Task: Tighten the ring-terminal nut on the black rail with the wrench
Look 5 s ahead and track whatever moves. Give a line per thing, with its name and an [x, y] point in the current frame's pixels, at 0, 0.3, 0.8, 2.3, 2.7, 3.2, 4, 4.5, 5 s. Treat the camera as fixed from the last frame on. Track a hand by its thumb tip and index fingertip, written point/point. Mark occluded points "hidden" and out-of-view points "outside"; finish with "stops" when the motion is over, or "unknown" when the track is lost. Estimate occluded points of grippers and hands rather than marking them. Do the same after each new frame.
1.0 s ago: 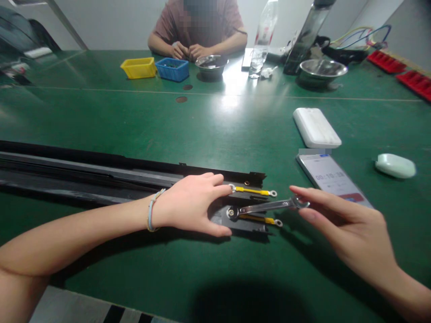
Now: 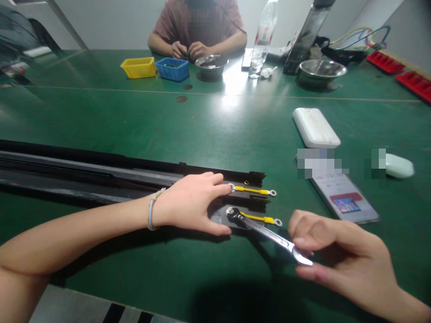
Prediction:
silver combination wrench: [269, 235] [266, 229] [264, 215] [267, 217] [267, 218] [272, 235] [268, 218] [270, 227] [270, 227]
left hand: [229, 232]/[227, 197] [223, 235]/[223, 200] [224, 244]/[223, 206] [227, 243]/[226, 205] [225, 244]/[225, 205] [229, 234]/[227, 200] [226, 243]/[225, 205] [226, 237]/[226, 201] [227, 236]/[226, 200]
right hand: [293, 270]/[299, 251] [290, 247]/[293, 235] [294, 213]/[283, 193] [294, 217]/[285, 202] [291, 219]/[286, 207] [293, 264]/[300, 250] [290, 219]/[285, 206] [288, 241]/[293, 229] [288, 241]/[292, 228]

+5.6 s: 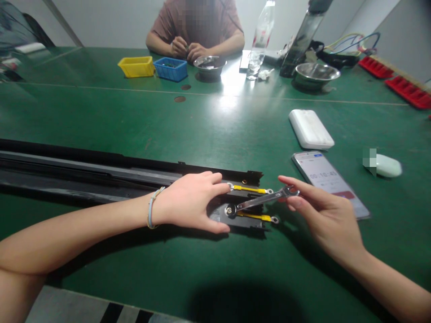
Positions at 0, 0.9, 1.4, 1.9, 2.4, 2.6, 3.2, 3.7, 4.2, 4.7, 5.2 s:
silver combination wrench: [263, 200] [268, 214] [266, 203] [268, 207] [267, 214] [267, 209] [264, 200] [266, 205] [269, 214] [263, 203] [263, 204]
left hand: [228, 229]/[227, 195] [230, 220]/[229, 190] [230, 228]/[229, 195] [229, 224]/[228, 194] [230, 219]/[228, 190] [229, 220]/[229, 190] [229, 228]/[227, 195] [230, 226]/[228, 195] [231, 219]/[231, 190] [227, 225]/[227, 194] [227, 225]/[226, 194]
right hand: [284, 194]/[274, 180] [285, 237]/[289, 221] [286, 199]/[278, 186] [284, 212]/[283, 199] [283, 238]/[286, 222] [290, 227]/[279, 211] [289, 196]/[278, 183] [288, 207]/[290, 199] [287, 232]/[296, 221] [286, 204]/[286, 196] [286, 206]/[287, 197]

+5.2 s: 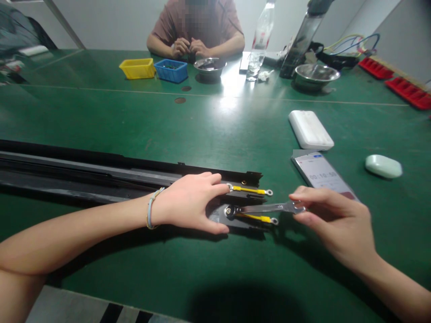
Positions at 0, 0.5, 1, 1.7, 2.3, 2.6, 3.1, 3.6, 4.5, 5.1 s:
silver combination wrench: [265, 208] [269, 215] [267, 208] [267, 212] [268, 214] [264, 205] [265, 210] [268, 218] [265, 209] [269, 217]
left hand: [227, 230]/[226, 197] [231, 220]/[229, 191] [228, 226]/[227, 195] [226, 228]/[226, 195] [228, 224]/[228, 193] [227, 231]/[227, 196] [226, 228]/[226, 195] [230, 222]/[228, 191] [227, 231]/[227, 197] [231, 219]/[229, 190]
right hand: [289, 210]/[290, 201] [289, 240]/[299, 232] [289, 213]/[291, 203] [289, 219]/[293, 209] [287, 227]/[294, 218] [289, 204]/[282, 192] [287, 215]/[289, 205] [288, 242]/[295, 230] [286, 211]/[287, 202] [286, 244]/[297, 236]

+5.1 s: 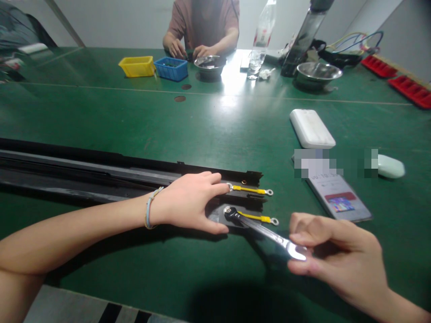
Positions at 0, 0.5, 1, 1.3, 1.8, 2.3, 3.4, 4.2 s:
silver combination wrench: [265, 232] [257, 225] [263, 214] [263, 214] [266, 226] [266, 220] [265, 233] [263, 214]
left hand: [226, 229]/[226, 197] [219, 230]/[220, 196] [225, 243]/[227, 204] [226, 246]/[227, 206] [225, 235]/[226, 199] [225, 238]/[226, 201] [225, 233]/[225, 199] [226, 247]/[227, 207]
right hand: [284, 264]/[296, 255] [275, 239]/[280, 232] [290, 212]/[279, 197] [290, 207]/[277, 193] [283, 239]/[289, 230] [290, 224]/[285, 212] [285, 253]/[293, 241] [289, 209]/[279, 194]

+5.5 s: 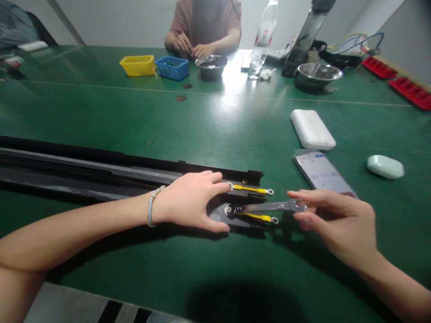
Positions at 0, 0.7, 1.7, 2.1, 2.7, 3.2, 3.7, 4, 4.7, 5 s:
right hand: [288, 208]/[285, 197] [288, 225]/[294, 214] [290, 197]/[281, 184] [286, 216]/[291, 206] [285, 222]/[292, 212] [289, 198]/[280, 185] [285, 215]/[290, 207] [285, 228]/[296, 219] [290, 203]/[284, 190] [291, 195]/[280, 179]

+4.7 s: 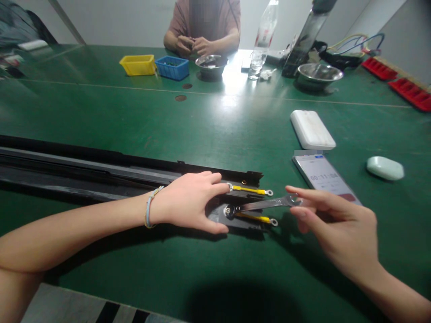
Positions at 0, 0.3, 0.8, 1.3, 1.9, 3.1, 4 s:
silver combination wrench: [264, 205] [263, 203] [264, 211] [262, 215] [260, 203] [261, 210] [264, 218]
left hand: [225, 230]/[226, 196] [227, 234]/[228, 198] [224, 228]/[225, 194] [223, 221]/[224, 189] [223, 235]/[224, 198] [221, 228]/[222, 194] [228, 217]/[225, 190]
right hand: [288, 204]/[282, 191] [289, 196]/[279, 180] [284, 216]/[287, 207] [280, 228]/[291, 223] [286, 198]/[278, 184] [277, 218]/[286, 210] [277, 243]/[289, 238]

